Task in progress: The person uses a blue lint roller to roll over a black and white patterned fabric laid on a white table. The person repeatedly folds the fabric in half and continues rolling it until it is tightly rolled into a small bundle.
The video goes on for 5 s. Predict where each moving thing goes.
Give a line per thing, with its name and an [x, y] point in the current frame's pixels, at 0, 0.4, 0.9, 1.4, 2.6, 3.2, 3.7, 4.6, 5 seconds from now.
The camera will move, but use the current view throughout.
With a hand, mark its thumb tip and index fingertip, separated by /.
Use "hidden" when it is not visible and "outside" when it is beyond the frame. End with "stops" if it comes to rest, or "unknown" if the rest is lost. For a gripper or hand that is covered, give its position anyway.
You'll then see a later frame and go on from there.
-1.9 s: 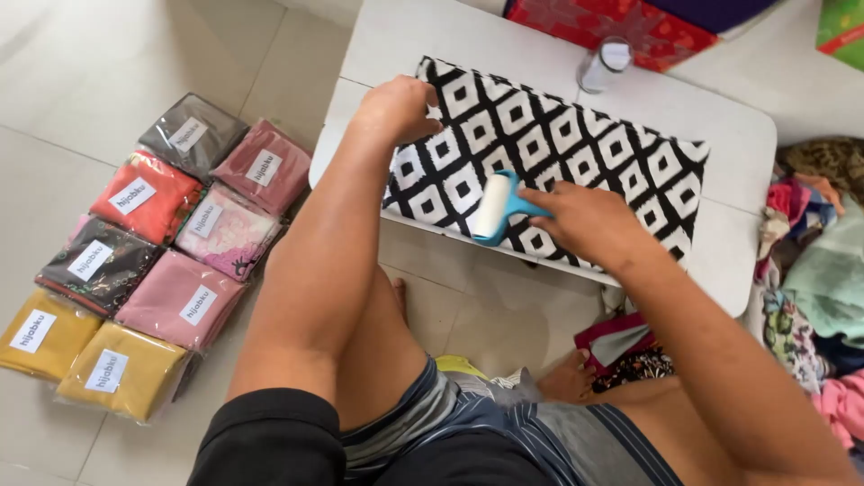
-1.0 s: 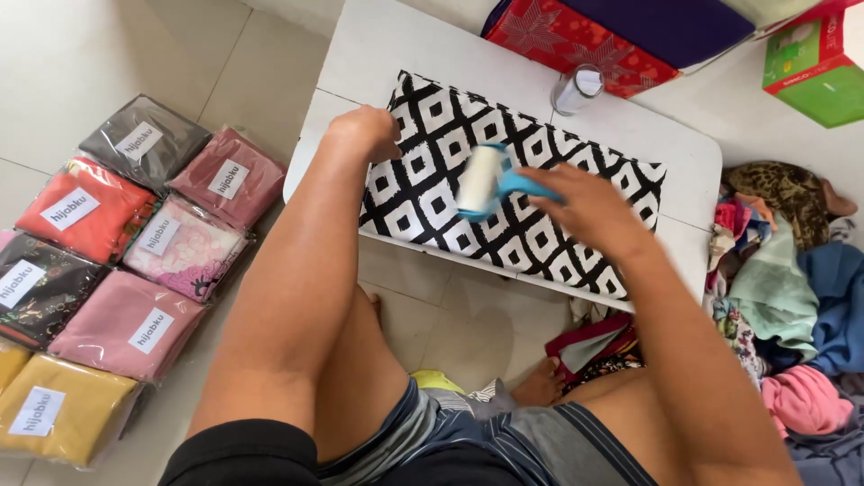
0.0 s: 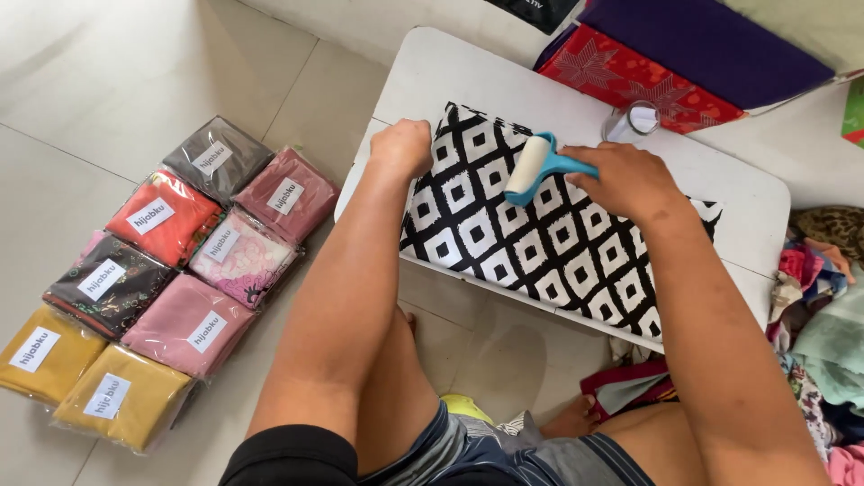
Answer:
blue lint roller: [541, 166] [474, 132] [630, 210] [735, 254] [707, 278] [588, 261] [723, 328] [730, 282] [616, 212]
left hand: [418, 152]/[419, 143] [442, 144]/[452, 107] [433, 171]/[436, 160] [446, 168]/[443, 146] [447, 198]/[446, 182] [419, 233]/[420, 222] [417, 233]/[411, 227] [425, 202]/[416, 192] [428, 177]/[438, 146]
right hand: [578, 176]/[564, 155] [501, 147]/[491, 120] [678, 232]/[663, 201] [777, 291]/[793, 270] [724, 308]/[728, 287] [623, 283]/[608, 256] [783, 366]/[751, 327] [792, 310]/[762, 279] [659, 230]/[639, 206]

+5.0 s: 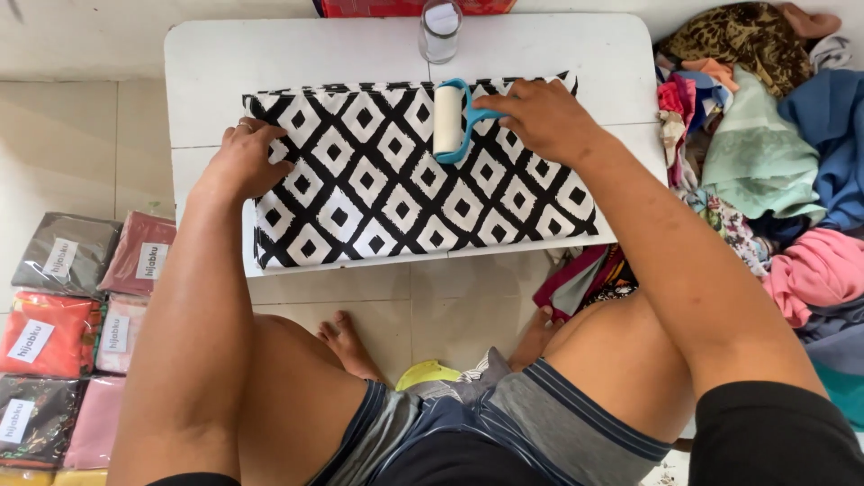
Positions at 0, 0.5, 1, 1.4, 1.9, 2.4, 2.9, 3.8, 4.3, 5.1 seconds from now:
blue lint roller: [462, 119] [588, 108] [393, 123] [270, 117] [399, 167] [276, 171] [446, 201] [479, 209] [605, 188] outside
left hand: [283, 169]/[280, 135] [279, 158]/[266, 129] [272, 141]/[254, 115] [249, 137]/[241, 114] [251, 138]/[254, 122] [257, 133]/[249, 115] [264, 126]/[251, 104] [278, 243]/[271, 213] [288, 238]/[285, 222] [302, 248]/[312, 228]
right hand: [506, 117]/[479, 103] [647, 114]/[617, 92] [433, 118]/[409, 105] [301, 108]/[279, 100] [432, 159]/[412, 149] [318, 167]/[287, 158] [487, 198]/[458, 186] [527, 219]/[497, 201] [664, 200]/[630, 172] outside

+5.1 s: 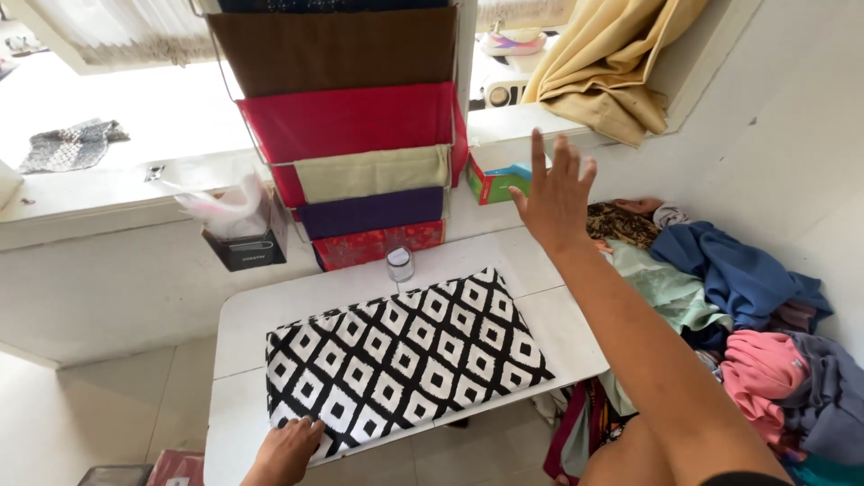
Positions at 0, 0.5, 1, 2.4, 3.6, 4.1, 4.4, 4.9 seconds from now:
black and white diamond-patterned fabric: [402, 359] [402, 359] [407, 355] [409, 354] [412, 341] [404, 352] stops
left hand: [305, 451]/[314, 431] [300, 465]/[308, 448] [296, 347]/[303, 324] [278, 351]/[280, 345] [282, 419]/[293, 411] [296, 365]/[316, 338] [306, 399]/[308, 336] [312, 383]/[302, 336]
right hand: [513, 187]/[540, 128] [539, 393]/[532, 364] [487, 287]/[484, 272] [522, 300]/[519, 292] [544, 350]/[538, 346] [497, 326]/[482, 292] [517, 347]/[485, 294] [502, 344]/[487, 291]

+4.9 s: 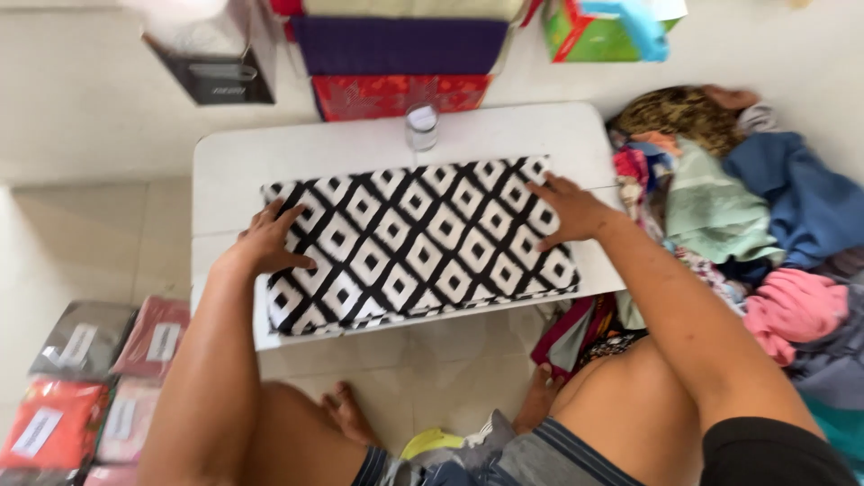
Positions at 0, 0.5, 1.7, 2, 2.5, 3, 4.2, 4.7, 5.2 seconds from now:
blue lint roller: [637, 23] [637, 23] [558, 174] [559, 231] [557, 237] [540, 238] [577, 249] [491, 200] [469, 199]
left hand: [312, 265]/[300, 208] [406, 256]/[415, 221] [417, 271]/[435, 210] [414, 272]/[432, 211] [408, 272]/[417, 212] [383, 278]/[390, 216] [375, 279]/[372, 224] outside unknown
right hand: [535, 253]/[529, 185] [646, 48]/[705, 17] [575, 200]/[574, 177] [583, 235]/[580, 220] [580, 237]/[576, 228] [580, 250]/[560, 232] [630, 251]/[592, 239] [536, 206]/[512, 194] [507, 182]/[483, 179]

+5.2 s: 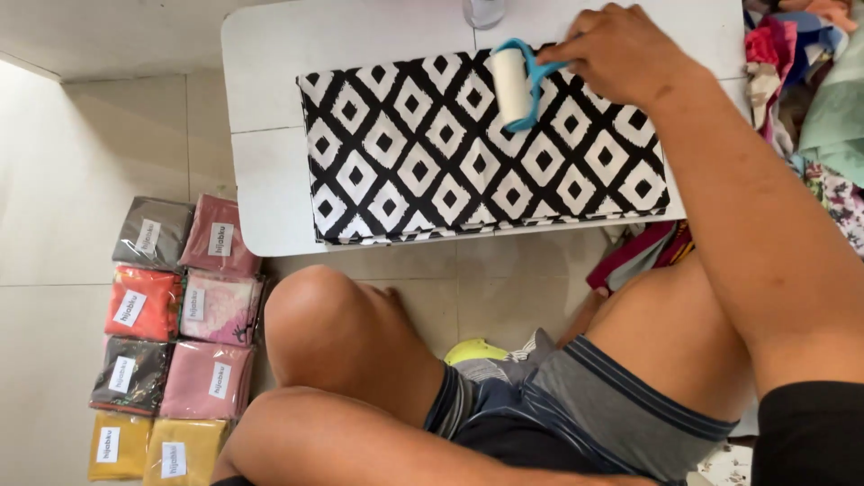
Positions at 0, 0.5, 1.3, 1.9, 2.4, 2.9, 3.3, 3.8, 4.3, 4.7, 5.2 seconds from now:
blue lint roller: [524, 82] [538, 81] [479, 83] [320, 89] [359, 89] [413, 120] [324, 136] [501, 128] [346, 166] [361, 177] [625, 163]
right hand: [576, 59]/[545, 55] [598, 74]/[566, 66] [526, 70]/[498, 66] [357, 72]/[332, 75] [395, 72]/[370, 72] [447, 109]/[426, 110] [364, 131]/[339, 130] [548, 121]/[514, 114] [388, 163]/[362, 162] [408, 191]/[379, 174] [679, 172]/[653, 151]

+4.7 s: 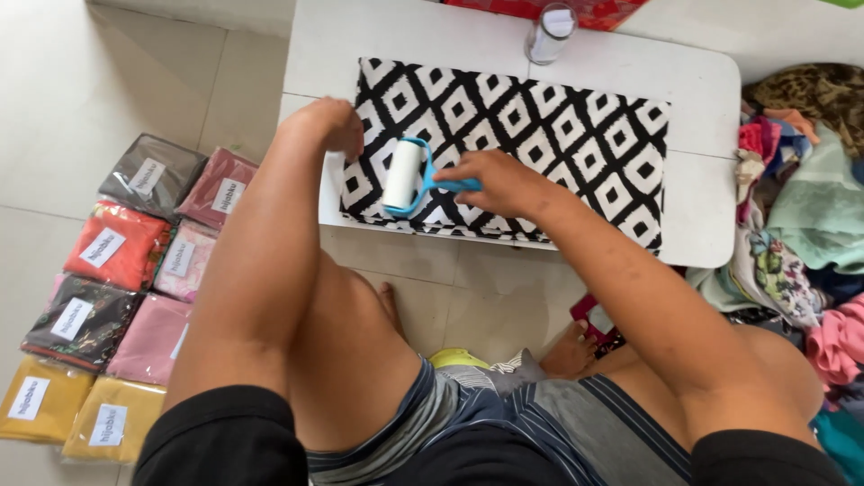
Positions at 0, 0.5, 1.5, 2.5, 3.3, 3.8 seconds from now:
blue lint roller: [416, 178] [662, 216] [375, 200] [686, 223] outside outside
left hand: [347, 165]/[357, 153] [351, 195]/[356, 162] [354, 141]/[357, 133] [363, 173]/[348, 154] [398, 125]/[397, 97] [413, 198]/[414, 180]
right hand: [461, 201]/[436, 179] [713, 235]/[690, 211] [411, 197]/[391, 198] [734, 238]/[710, 212] outside [647, 228]/[658, 207]

